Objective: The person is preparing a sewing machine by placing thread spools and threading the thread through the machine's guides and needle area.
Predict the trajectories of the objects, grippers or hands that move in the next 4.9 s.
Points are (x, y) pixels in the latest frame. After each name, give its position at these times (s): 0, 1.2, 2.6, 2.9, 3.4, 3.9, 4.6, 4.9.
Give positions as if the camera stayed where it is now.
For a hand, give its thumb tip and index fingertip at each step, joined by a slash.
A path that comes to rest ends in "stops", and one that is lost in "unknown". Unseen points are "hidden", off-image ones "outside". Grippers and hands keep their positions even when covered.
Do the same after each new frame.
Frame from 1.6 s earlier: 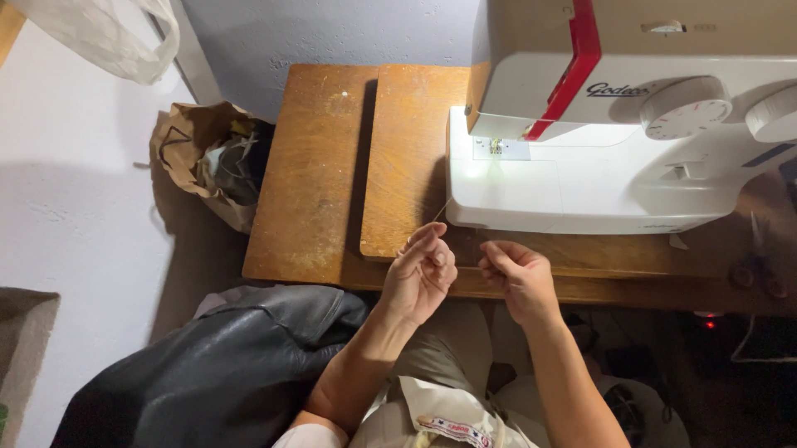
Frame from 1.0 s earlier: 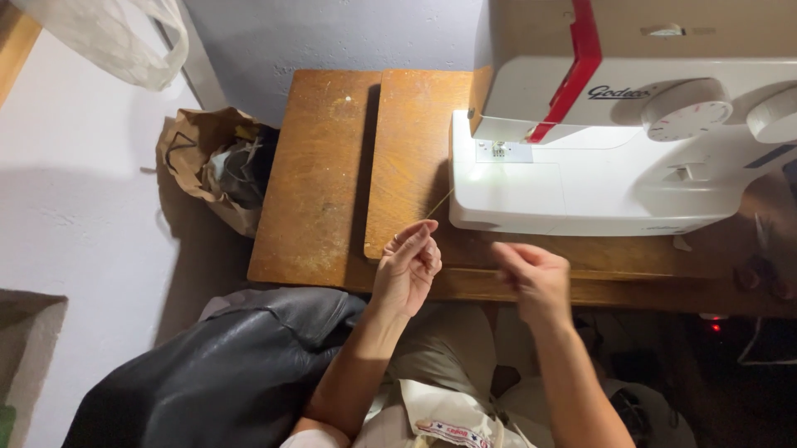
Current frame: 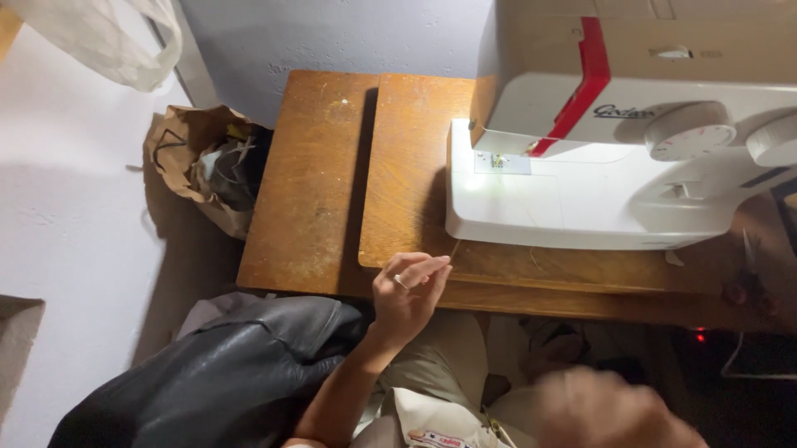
thin pale sewing thread: (455, 249) (492, 189) (494, 185) (493, 190) (486, 174) (502, 176) stops
left hand: (447, 267)/(448, 259) (447, 200)/(440, 205) (494, 190)/(490, 189) (493, 188)/(489, 186) (478, 197)/(473, 176) (476, 189)/(465, 167) (498, 177)/(492, 173) (495, 175)/(488, 174)
right hand: outside/(471, 403) (505, 196)/(504, 192) (491, 203)/(501, 182) (498, 193)/(495, 190) (500, 186)/(497, 184) (519, 177)/(520, 180) (504, 178)/(506, 179) (503, 179)/(505, 177)

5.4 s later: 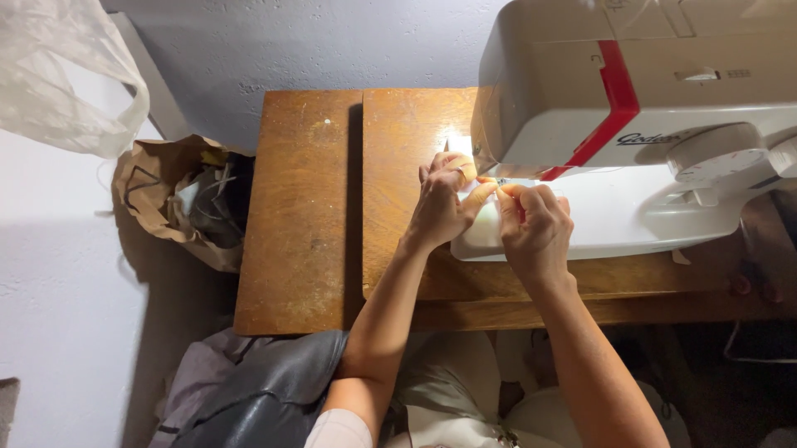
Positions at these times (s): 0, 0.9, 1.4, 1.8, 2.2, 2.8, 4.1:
thin pale sewing thread: (497, 184) (497, 184) (502, 182) (502, 183) (570, 268) (629, 274) (519, 229)
black-handled scissors: (752, 266) (752, 266) (752, 266) (752, 266) (752, 266) (752, 266) (581, 320)
left hand: (490, 187)/(480, 188) (492, 186)/(479, 190) (491, 179)/(483, 167) (494, 181)/(482, 167) (568, 277)/(585, 228) (614, 275)/(619, 273) (562, 265)/(564, 261)
right hand: (506, 193)/(507, 193) (503, 190)/(507, 192) (513, 185)/(519, 194) (513, 188)/(515, 195) (578, 264)/(572, 267) (771, 267)/(763, 264) (543, 343)/(558, 317)

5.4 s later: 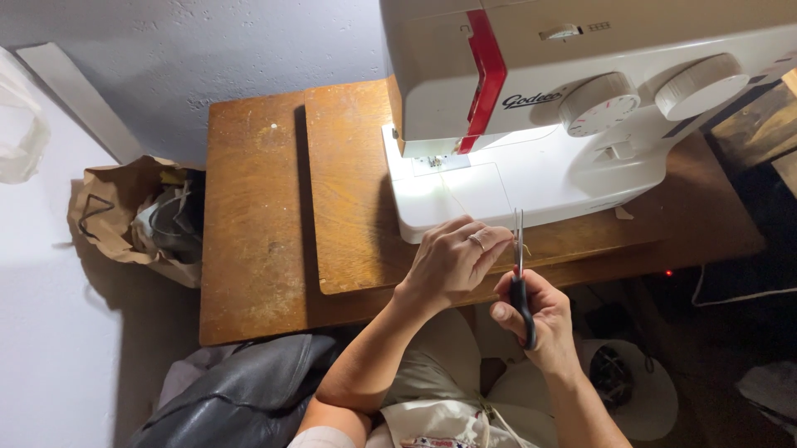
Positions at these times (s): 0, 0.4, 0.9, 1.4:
thin pale sewing thread: (458, 203) (460, 203) (460, 205) (462, 235)
black-handled scissors: (521, 281) (524, 289) (578, 285) (709, 218)
left hand: (506, 243)/(508, 238) (506, 243)/(508, 240) (509, 241)/(509, 238) (485, 258)/(485, 255)
right hand: (491, 305)/(500, 296) (496, 319)/(500, 303) (535, 306)/(583, 288) (708, 239)/(718, 238)

